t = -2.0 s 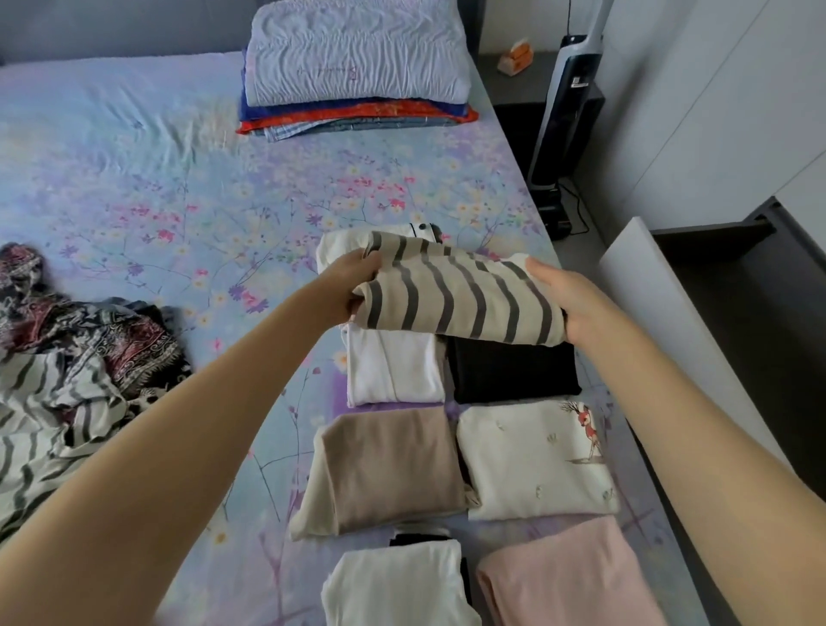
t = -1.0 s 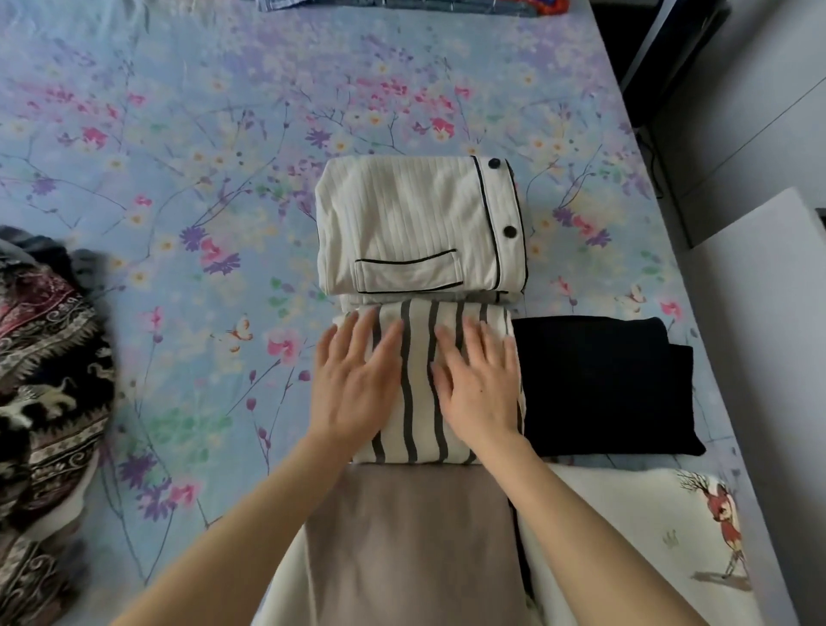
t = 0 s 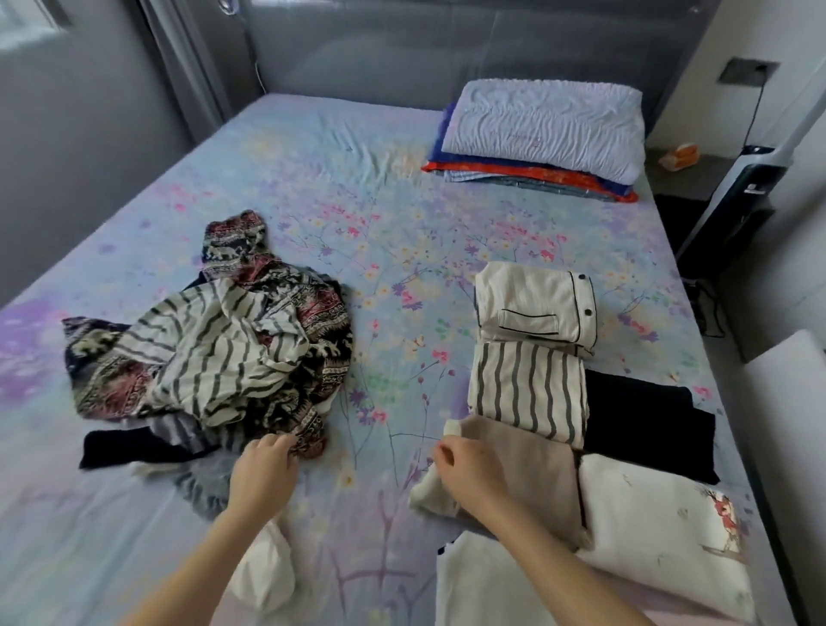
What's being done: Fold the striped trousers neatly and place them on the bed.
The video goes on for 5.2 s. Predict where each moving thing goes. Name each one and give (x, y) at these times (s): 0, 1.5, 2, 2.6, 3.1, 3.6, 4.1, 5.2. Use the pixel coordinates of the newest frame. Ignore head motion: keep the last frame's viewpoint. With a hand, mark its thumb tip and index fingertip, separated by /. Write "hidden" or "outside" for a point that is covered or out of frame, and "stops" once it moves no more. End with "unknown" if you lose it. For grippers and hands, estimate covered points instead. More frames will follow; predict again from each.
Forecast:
cream garment with dark stripes: (217, 346) (319, 315) (271, 308) (365, 262) (444, 325) (397, 381) (306, 346) (353, 362)
left hand: (291, 458)/(294, 439) outside outside outside (15, 269)/(67, 242) outside outside outside
right hand: (440, 443)/(450, 466) (107, 228)/(78, 264) unknown

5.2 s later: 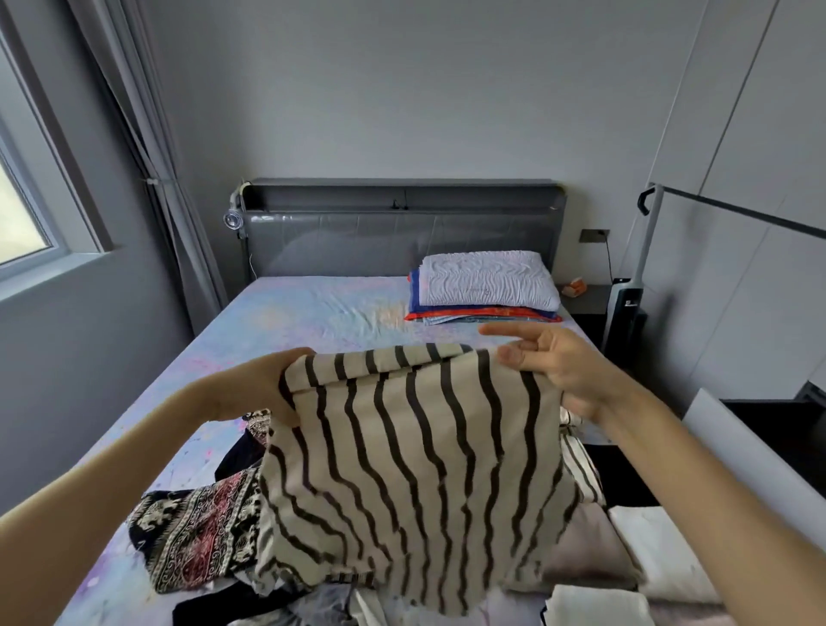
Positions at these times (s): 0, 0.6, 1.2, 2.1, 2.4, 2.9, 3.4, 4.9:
cream garment with dark stripes: (416, 471) (481, 433) (398, 458) (345, 441) (384, 475) (394, 502) (382, 503) (477, 464)
left hand: (292, 432)/(318, 388) (385, 375)/(391, 376) (383, 344)/(387, 358) (320, 320)/(325, 323) (300, 355)/(290, 390) (428, 413)/(422, 393) (409, 435)/(441, 413) (356, 476)/(337, 473)
right hand: (494, 354)/(474, 332) (540, 313)/(514, 283) (528, 425)/(543, 446) (447, 426)/(433, 425) (464, 404)/(445, 407) (414, 445)/(387, 410) (409, 424)/(410, 397) (534, 339)/(569, 337)

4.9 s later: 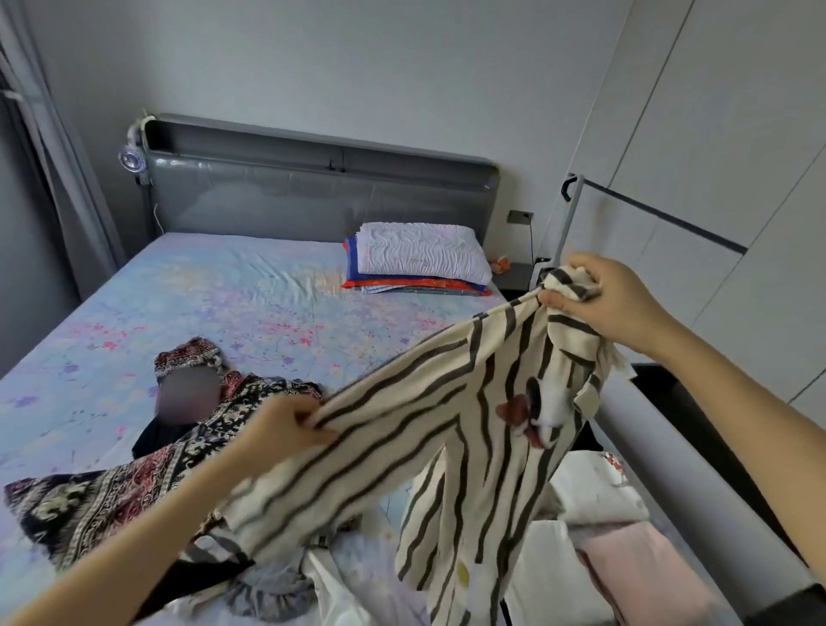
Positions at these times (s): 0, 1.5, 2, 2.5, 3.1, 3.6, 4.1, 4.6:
cream garment with dark stripes: (471, 413) (387, 448) (375, 479) (385, 439) (390, 464) (391, 495) (387, 507) (396, 499)
left hand: (343, 433)/(317, 433) (267, 437)/(277, 431) (246, 443)/(228, 435) (387, 390)/(386, 401) (367, 435)/(372, 437) (380, 516)/(374, 494) (336, 528)/(364, 509) (397, 544)/(398, 555)
right hand: (531, 296)/(562, 295) (452, 473)/(434, 474) (431, 529)/(410, 536) (360, 424)/(353, 423) (408, 430)/(406, 431) (413, 528)/(423, 541) (417, 599)/(412, 601) (443, 549)/(439, 546)

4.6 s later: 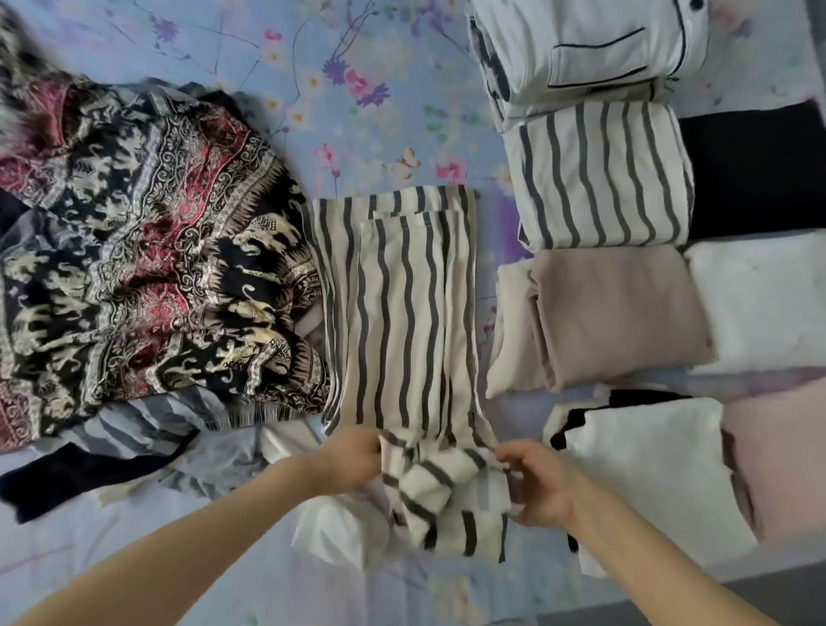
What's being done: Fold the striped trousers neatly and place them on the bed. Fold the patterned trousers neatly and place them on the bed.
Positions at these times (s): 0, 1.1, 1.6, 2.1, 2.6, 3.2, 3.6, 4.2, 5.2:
cream garment with dark stripes: (403, 361) (418, 386) (410, 339) (407, 342) (474, 283) (570, 203) (600, 188) (616, 187) (616, 187)
elephant-patterned trousers: (155, 258) (155, 258) (155, 258) (155, 258) (155, 258) (155, 258) (155, 258) (150, 281) outside
left hand: (401, 447)/(407, 443) (368, 461)/(389, 458) (353, 299)/(317, 315) (355, 339)/(351, 375) (423, 230)/(426, 238) (540, 154)/(535, 170) (389, 219)/(390, 207) (200, 478)/(191, 435) unknown
right hand: (481, 468)/(474, 467) (475, 448)/(460, 442) (453, 271)/(469, 255) (449, 309)/(478, 318) (560, 233)/(560, 234) (622, 139)/(650, 111) (525, 188)/(536, 181) (286, 381)/(321, 376) unknown

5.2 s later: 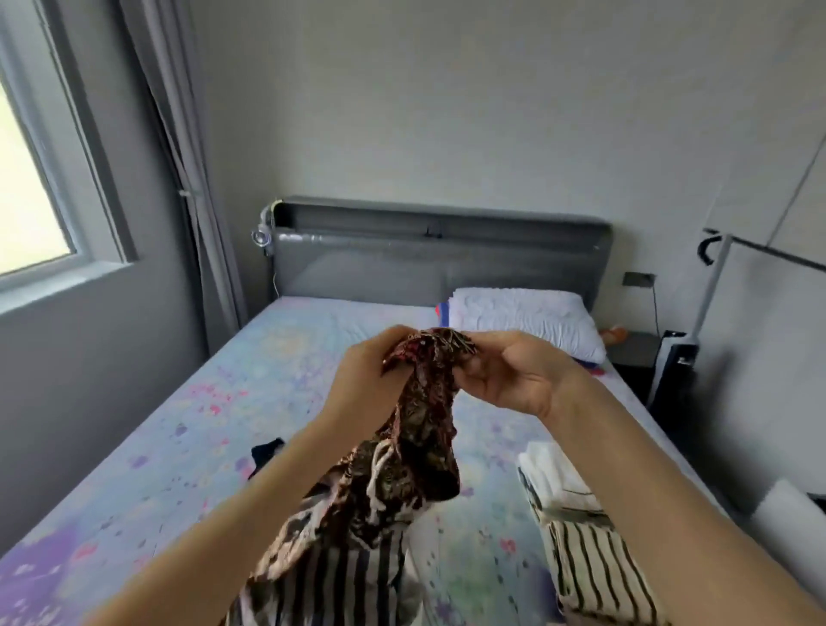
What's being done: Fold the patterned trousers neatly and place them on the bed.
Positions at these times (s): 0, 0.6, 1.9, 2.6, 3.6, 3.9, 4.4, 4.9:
elephant-patterned trousers: (400, 445) (547, 356) (551, 511) (616, 610) (513, 545) (497, 555) (536, 561) (577, 419)
left hand: (406, 361)/(427, 347) (637, 147)/(634, 162) (394, 258)/(409, 244) (390, 382)/(401, 326) (436, 266)/(405, 303) (580, 265)/(532, 323) (546, 355)/(589, 324) (516, 183)/(578, 193)
right hand: (452, 341)/(438, 342) (682, 37)/(662, 70) (781, 334)/(803, 329) outside (643, 357)/(666, 359) (566, 324)/(534, 325) (591, 347)/(585, 285) (744, 241)/(690, 205)

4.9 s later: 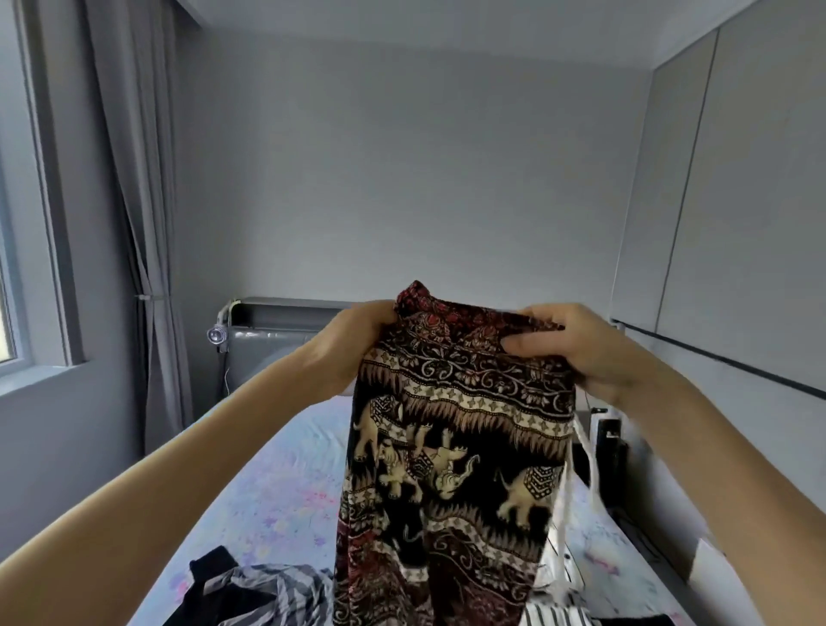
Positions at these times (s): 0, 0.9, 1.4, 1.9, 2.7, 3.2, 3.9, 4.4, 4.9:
elephant-patterned trousers: (454, 465) (456, 370) (463, 404) outside outside outside outside outside outside
left hand: (402, 323)/(431, 330) (437, 268)/(433, 259) (421, 370)/(428, 351) (414, 583)/(436, 569) outside outside outside outside outside
right hand: (499, 357)/(491, 334) (492, 265)/(502, 251) (496, 378)/(500, 356) (532, 608)/(527, 570) outside outside outside outside outside

